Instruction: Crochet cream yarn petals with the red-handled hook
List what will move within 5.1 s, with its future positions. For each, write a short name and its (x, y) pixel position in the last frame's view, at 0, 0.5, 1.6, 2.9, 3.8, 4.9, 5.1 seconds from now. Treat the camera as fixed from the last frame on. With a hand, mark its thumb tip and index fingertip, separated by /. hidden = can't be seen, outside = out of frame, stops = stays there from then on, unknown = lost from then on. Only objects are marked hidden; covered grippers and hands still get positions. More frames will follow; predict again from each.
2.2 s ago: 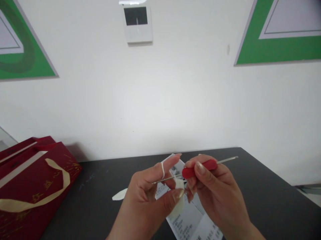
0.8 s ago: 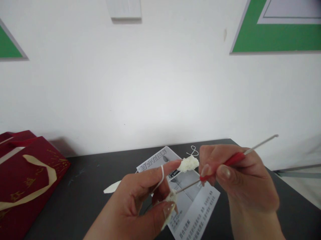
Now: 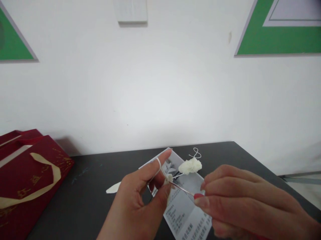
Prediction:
red-handled crochet hook: (221, 208) (219, 195) (254, 205) (199, 153) (205, 187) (241, 183) (246, 186)
cream crochet petal in progress: (167, 185) (166, 193) (163, 201) (173, 177) (153, 194) (155, 231) (160, 233)
left hand: (174, 180)/(173, 170) (171, 169)/(156, 141) (168, 192)/(172, 169) (174, 167)/(167, 148) (161, 170)/(156, 139) (168, 228)/(178, 170) (173, 237)/(185, 174)
right hand: (210, 231)/(196, 212) (211, 202)/(190, 192) (239, 224)/(226, 206) (193, 144)/(185, 150) (187, 188)/(181, 179) (244, 195)/(223, 194) (253, 202)/(230, 201)

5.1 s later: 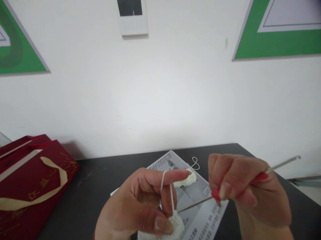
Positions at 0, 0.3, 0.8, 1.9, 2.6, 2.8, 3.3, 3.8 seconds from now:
red-handled crochet hook: (241, 185) (243, 186) (238, 184) (191, 164) (192, 157) (198, 159) (220, 162) (230, 170)
cream crochet petal in progress: (163, 229) (167, 231) (165, 231) (167, 200) (171, 199) (174, 204) (173, 200) (171, 198)
left hand: (175, 232)/(185, 175) (176, 233)/(187, 180) outside/(189, 182) (178, 187)/(178, 160) (185, 189)/(182, 159) (187, 197)/(185, 163) (184, 196)/(184, 169) (181, 195)/(181, 168)
right hand: (246, 199)/(227, 199) (247, 199)/(227, 199) (249, 204)/(229, 201) (186, 154)/(180, 164) (188, 148)/(185, 160) (195, 151)/(193, 163) (217, 161)/(212, 168) (224, 172)/(216, 175)

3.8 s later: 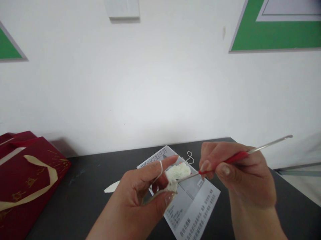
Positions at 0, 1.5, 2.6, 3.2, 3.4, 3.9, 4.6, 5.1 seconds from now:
red-handled crochet hook: (225, 163) (211, 195) (190, 191) (240, 182) (234, 173) (194, 149) (192, 149) (182, 188)
cream crochet petal in progress: (164, 193) (164, 171) (152, 158) (162, 192) (165, 199) (167, 176) (165, 170) (153, 174)
left hand: (174, 190)/(175, 163) (168, 164)/(161, 150) (153, 157)/(133, 139) (172, 182)/(173, 169) (175, 189)/(172, 186) (173, 172)/(169, 151) (165, 162)/(161, 145) (160, 156)/(151, 136)
right hand: (219, 165)/(209, 169) (191, 198)/(180, 191) (179, 187)/(167, 183) (218, 190)/(211, 186) (222, 180)/(214, 180) (189, 141)/(184, 150) (187, 142)/(181, 148) (173, 185)/(161, 177)

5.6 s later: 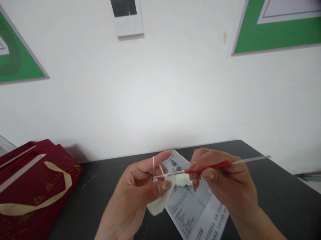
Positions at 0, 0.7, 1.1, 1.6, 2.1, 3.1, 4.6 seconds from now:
red-handled crochet hook: (211, 167) (224, 171) (234, 183) (230, 176) (195, 158) (185, 157) (183, 166)
cream crochet petal in progress: (160, 197) (161, 216) (166, 229) (173, 236) (172, 192) (174, 181) (176, 188)
left hand: (173, 182)/(170, 154) (177, 206)/(181, 173) (182, 229)/(191, 190) (189, 234)/(198, 203) (182, 181)/(184, 162) (181, 173)/(177, 151) (187, 186)/(179, 155)
right hand: (203, 170)/(193, 168) (222, 177)/(209, 179) (234, 199)/(220, 199) (230, 180)/(219, 187) (187, 152)/(181, 160) (180, 150)/(177, 160) (174, 162)/(177, 166)

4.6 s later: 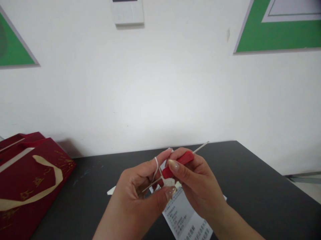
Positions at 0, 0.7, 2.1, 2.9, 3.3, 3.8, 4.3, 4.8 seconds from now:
red-handled crochet hook: (178, 164) (178, 162) (183, 156) (189, 159) (189, 153) (187, 148) (196, 158) (184, 152)
cream crochet petal in progress: (170, 187) (165, 183) (159, 177) (171, 198) (165, 174) (168, 174) (164, 174) (157, 193)
left hand: (181, 185)/(175, 153) (174, 173)/(171, 150) (165, 170)/(168, 151) (139, 158)/(147, 171) (168, 170)/(156, 131) (170, 169)/(156, 132) (172, 160)/(153, 133) (171, 178)/(162, 138)
right hand: (169, 160)/(172, 164) (163, 174)/(167, 166) (167, 165)/(171, 157) (178, 176)/(179, 163) (172, 165)/(177, 155) (184, 143)/(177, 149) (178, 158)/(174, 156) (181, 148)/(179, 155)

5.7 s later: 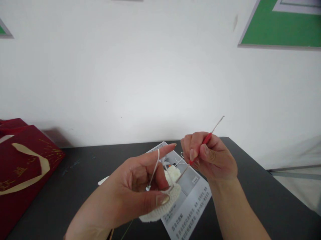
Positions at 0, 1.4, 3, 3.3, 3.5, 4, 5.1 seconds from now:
red-handled crochet hook: (201, 148) (231, 167) (184, 200) (179, 197) (193, 184) (198, 162) (166, 195)
cream crochet petal in progress: (160, 205) (160, 208) (152, 162) (149, 165) (147, 160) (149, 162) (143, 161)
left hand: (172, 196)/(176, 148) (172, 197)/(175, 150) (154, 161)/(157, 140) (154, 153)/(146, 131) (152, 146)/(136, 124) (149, 150)/(138, 134) (138, 152)/(119, 126)
right hand: (200, 145)/(196, 157) (221, 181)/(208, 180) (172, 222)/(164, 202) (172, 197)/(157, 190) (179, 178)/(167, 177) (180, 165)/(175, 161) (160, 194)/(147, 196)

